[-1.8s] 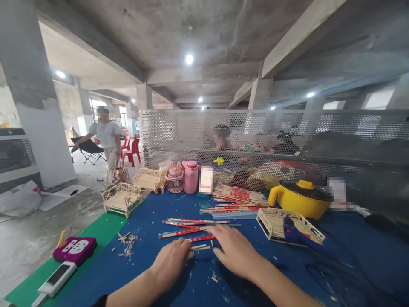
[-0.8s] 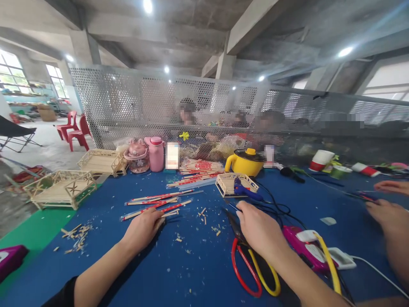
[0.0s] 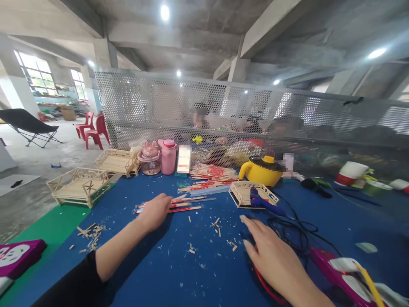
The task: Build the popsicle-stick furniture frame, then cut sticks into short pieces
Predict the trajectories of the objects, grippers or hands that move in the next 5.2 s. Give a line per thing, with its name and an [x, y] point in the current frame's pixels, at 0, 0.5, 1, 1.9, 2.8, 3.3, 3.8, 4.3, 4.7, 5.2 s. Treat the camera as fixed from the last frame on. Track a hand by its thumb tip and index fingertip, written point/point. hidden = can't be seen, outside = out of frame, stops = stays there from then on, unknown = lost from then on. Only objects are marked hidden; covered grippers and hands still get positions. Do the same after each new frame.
bunch of red-wrapped chopsticks: [169, 206] [172, 202] [177, 213] [179, 286] stops
pair of wooden chopsticks: hidden hidden hidden outside [211, 294] [202, 290] stops
pair of wooden chopsticks: hidden hidden hidden hidden hidden hidden [185, 205] [185, 200] [189, 211] [207, 223]
clear and red plastic wrapper: hidden hidden hidden [192, 240] [126, 191] [102, 227] stops
left hand: [172, 204]/[176, 203] [196, 217]/[198, 202] [172, 209]/[172, 212] [196, 213]/[195, 227] [135, 188]/[137, 185] [159, 203]/[159, 203] [158, 202]/[160, 201] [170, 194]/[167, 182] [190, 202]/[194, 207] [199, 221]/[195, 231]
right hand: [249, 238]/[240, 216] [229, 221]/[215, 213] [202, 220]/[194, 204] [203, 217]/[204, 223] [211, 206]/[211, 214] [212, 210]/[214, 203] [209, 213]/[208, 207] [204, 215]/[203, 220] [188, 222]/[184, 236] [223, 198]/[216, 205]

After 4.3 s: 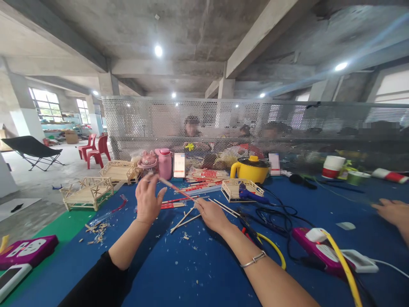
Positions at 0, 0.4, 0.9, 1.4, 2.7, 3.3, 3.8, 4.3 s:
pair of wooden chopsticks: [177, 189] [179, 193] [194, 203] [198, 225] [188, 220] stops
pair of wooden chopsticks: hidden hidden hidden hidden [184, 194] [178, 202] [207, 197] [198, 216]
left hand: [165, 187]/[162, 179] [180, 189]/[185, 196] [189, 205]/[187, 216] [146, 198]/[140, 198] [170, 194]/[170, 190] [181, 194]/[184, 204] [182, 204]/[178, 213] [162, 201]/[162, 204]
right hand: [195, 204]/[194, 209] [179, 205]/[178, 220] [207, 185]/[203, 193] [208, 197]/[211, 207] [194, 205]/[194, 211] [183, 210]/[189, 218] [232, 179]/[222, 189] [206, 195]/[206, 197]

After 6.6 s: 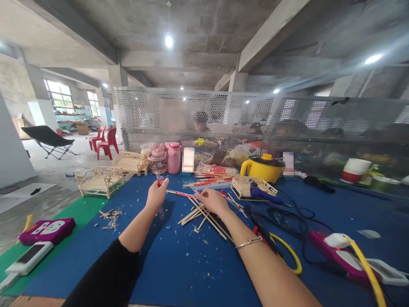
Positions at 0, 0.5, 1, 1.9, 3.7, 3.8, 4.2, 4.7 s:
pair of wooden chopsticks: [183, 194] [177, 194] [177, 195] [191, 180] [203, 232] stops
bunch of clear and red plastic wrappers: [160, 189] [156, 186] [157, 188] [187, 197] [171, 191] [173, 191] [183, 192] [153, 186]
left hand: [167, 179]/[166, 187] [162, 178]/[162, 187] [161, 177]/[164, 181] [195, 188]/[196, 195] [178, 180]/[175, 189] unknown
right hand: [197, 194]/[202, 200] [192, 196]/[192, 193] [190, 196]/[192, 192] [193, 199]/[190, 211] [223, 193]/[225, 191] [224, 190]/[225, 191] [192, 200]/[188, 197] [205, 224]/[213, 208]

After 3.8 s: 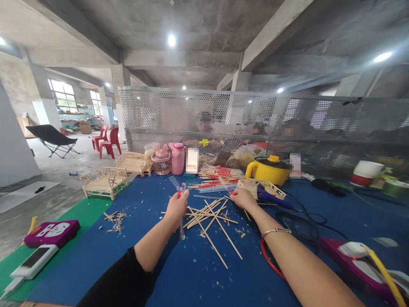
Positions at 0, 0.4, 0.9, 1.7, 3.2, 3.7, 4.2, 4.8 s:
bundle of bare wooden sticks: [207, 217] [207, 217] [207, 217] [202, 211] [215, 199] [191, 207] [203, 192] [198, 187]
bunch of clear and red plastic wrappers: [179, 194] [189, 195] [159, 188] [159, 196] [160, 200] [146, 198] [154, 193] [157, 195]
right hand: [230, 193]/[231, 194] [199, 204]/[195, 200] [212, 229]/[220, 212] [219, 208]/[214, 208] [219, 204]/[217, 205] [195, 218]/[198, 215] [199, 197]/[200, 198] [198, 198]/[204, 206]

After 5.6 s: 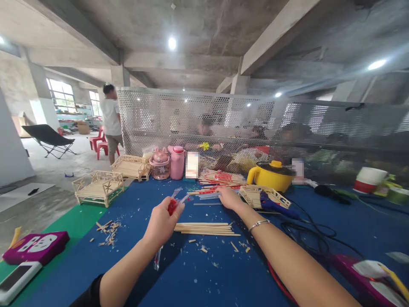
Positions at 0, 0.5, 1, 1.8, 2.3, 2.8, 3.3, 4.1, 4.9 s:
bunch of clear and red plastic wrappers: [171, 209] [169, 207] [162, 215] [189, 241] [159, 215] [163, 207] [161, 206] [180, 239] [189, 242]
pair of wooden chopsticks: hidden [204, 190] [190, 182] [200, 244] [206, 210] [207, 215] stops
pair of wooden chopsticks: hidden hidden hidden hidden hidden [196, 192] [186, 186] [185, 217] [209, 227]
left hand: [182, 204]/[175, 212] [179, 202]/[172, 211] [165, 189]/[168, 200] [207, 231]/[196, 249] [171, 195]/[170, 198] [174, 194]/[165, 206] [172, 191]/[167, 204] [191, 206]/[191, 220] [210, 238]/[204, 256]
right hand: [215, 195]/[216, 191] [202, 188]/[203, 184] [194, 188]/[190, 187] [214, 199]/[208, 213] [228, 200]/[228, 206] [199, 194]/[199, 193] [185, 187]/[183, 188] [195, 246]/[187, 245] [226, 193]/[220, 206]

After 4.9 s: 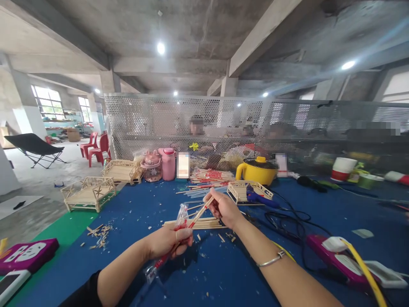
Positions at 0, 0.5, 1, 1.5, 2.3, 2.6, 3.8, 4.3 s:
bunch of clear and red plastic wrappers: [176, 235] [154, 215] [167, 216] [180, 226] [180, 223] [176, 217] [157, 209] [170, 215]
pair of wooden chopsticks: [195, 219] [194, 203] [193, 206] hidden hidden hidden hidden hidden
pair of wooden chopsticks: hidden hidden hidden [197, 201] [182, 193] [172, 179] [177, 186] [173, 205]
left hand: [195, 229]/[190, 246] [163, 195]/[164, 201] [177, 218]/[172, 221] [183, 229]/[180, 229] [183, 230]/[181, 227] [178, 220]/[177, 221] [160, 191]/[169, 198] [174, 197]/[176, 207]
right hand: [210, 187]/[206, 200] [215, 202]/[216, 204] [212, 208]/[203, 207] [202, 213]/[194, 215] [177, 194]/[177, 190] [173, 182]/[171, 183] [179, 189]/[177, 190] [177, 213]/[176, 226]

